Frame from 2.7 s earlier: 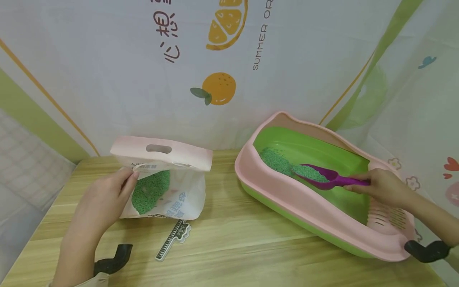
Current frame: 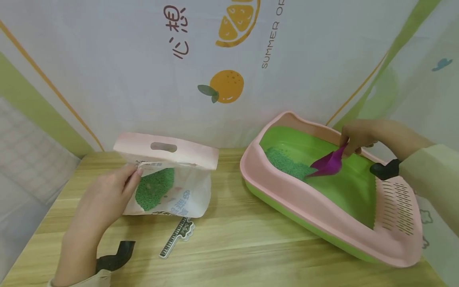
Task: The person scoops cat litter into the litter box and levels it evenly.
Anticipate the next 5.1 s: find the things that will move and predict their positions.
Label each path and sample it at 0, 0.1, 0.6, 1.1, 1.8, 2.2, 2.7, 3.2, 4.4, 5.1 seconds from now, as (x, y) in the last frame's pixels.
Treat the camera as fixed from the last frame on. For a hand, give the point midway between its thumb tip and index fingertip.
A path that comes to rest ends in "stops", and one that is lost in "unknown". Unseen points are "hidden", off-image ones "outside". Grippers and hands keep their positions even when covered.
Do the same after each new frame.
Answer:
purple plastic scoop: (331, 162) (332, 161) (335, 157) (331, 158) (334, 141) (315, 153) (281, 170) (233, 202) (183, 186) (187, 184)
right hand: (339, 159) (340, 157) (346, 150) (342, 156) (357, 153) (342, 167) (309, 187) (261, 216) (194, 190) (202, 196)

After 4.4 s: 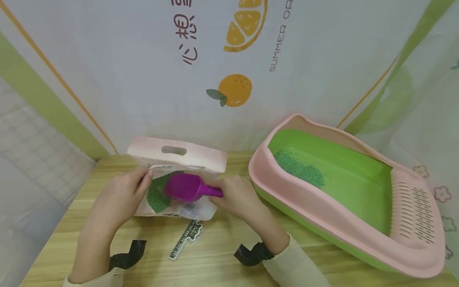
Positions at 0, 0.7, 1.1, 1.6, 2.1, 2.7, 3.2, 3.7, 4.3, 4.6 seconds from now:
purple plastic scoop: (191, 188) (196, 186) (194, 186) (195, 187) (189, 184) (182, 184) (178, 183) stops
left hand: (144, 181) (145, 180) (143, 180) (144, 180) (144, 180) (145, 180) (147, 179) (159, 168) (154, 165) (155, 164)
right hand: (202, 192) (211, 198) (209, 195) (209, 196) (200, 192) (186, 186) (183, 192) stops

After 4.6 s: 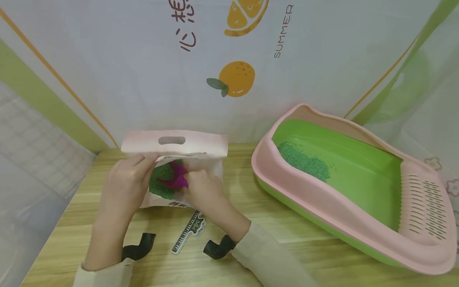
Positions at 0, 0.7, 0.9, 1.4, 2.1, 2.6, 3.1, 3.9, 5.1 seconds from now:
purple plastic scoop: (177, 176) (175, 175) (175, 175) (174, 173) (179, 178) (186, 180) (191, 180) (204, 182) (279, 180)
pink and white cat litter bag: (176, 169) (172, 168) (172, 168) (171, 167) (167, 166) (167, 166) (167, 166) (167, 166) (168, 170)
left hand: (154, 160) (156, 160) (156, 160) (153, 159) (143, 156) (143, 155) (144, 156) stops
right hand: (181, 188) (179, 184) (178, 182) (176, 180) (187, 186) (199, 189) (206, 191) (222, 193) (303, 195)

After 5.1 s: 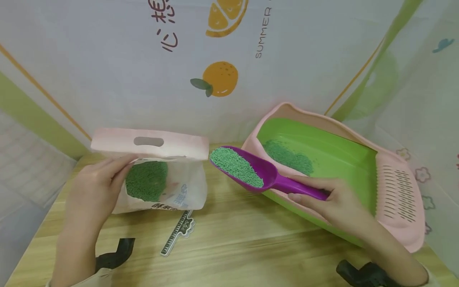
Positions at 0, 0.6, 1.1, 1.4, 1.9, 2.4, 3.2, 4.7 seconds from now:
purple plastic scoop: (264, 175) (299, 163) (324, 157) (331, 158) (334, 161) (333, 164) (330, 168) (328, 164)
left hand: (129, 160) (126, 168) (128, 169) stops
right hand: (287, 189) (324, 178) (349, 172) (357, 170) (358, 172) (353, 171) (349, 174) (340, 164)

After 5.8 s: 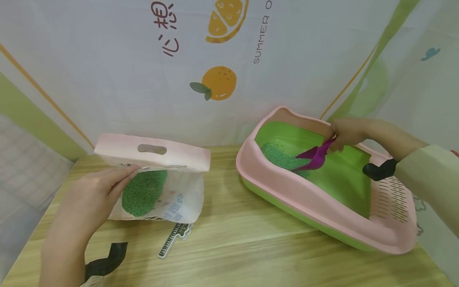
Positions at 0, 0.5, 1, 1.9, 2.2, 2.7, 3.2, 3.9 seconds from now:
purple plastic scoop: (316, 157) (316, 154) (320, 152) (320, 157) (317, 165) (311, 171) (310, 171) (321, 161)
right hand: (322, 151) (322, 148) (327, 144) (339, 160) (336, 170) (327, 176) (325, 175) (332, 167)

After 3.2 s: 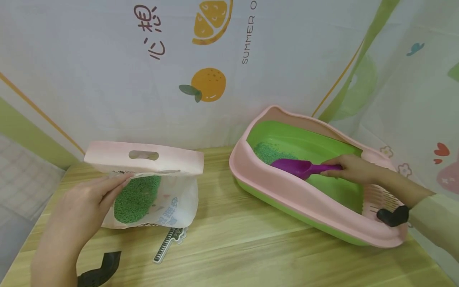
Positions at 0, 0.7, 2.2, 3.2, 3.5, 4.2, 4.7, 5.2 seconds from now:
purple plastic scoop: (303, 169) (313, 159) (303, 155) (285, 162) (287, 152) (302, 148) (303, 154) (298, 166)
right hand: (318, 173) (325, 165) (317, 161) (299, 165) (300, 159) (315, 156) (317, 161) (316, 175)

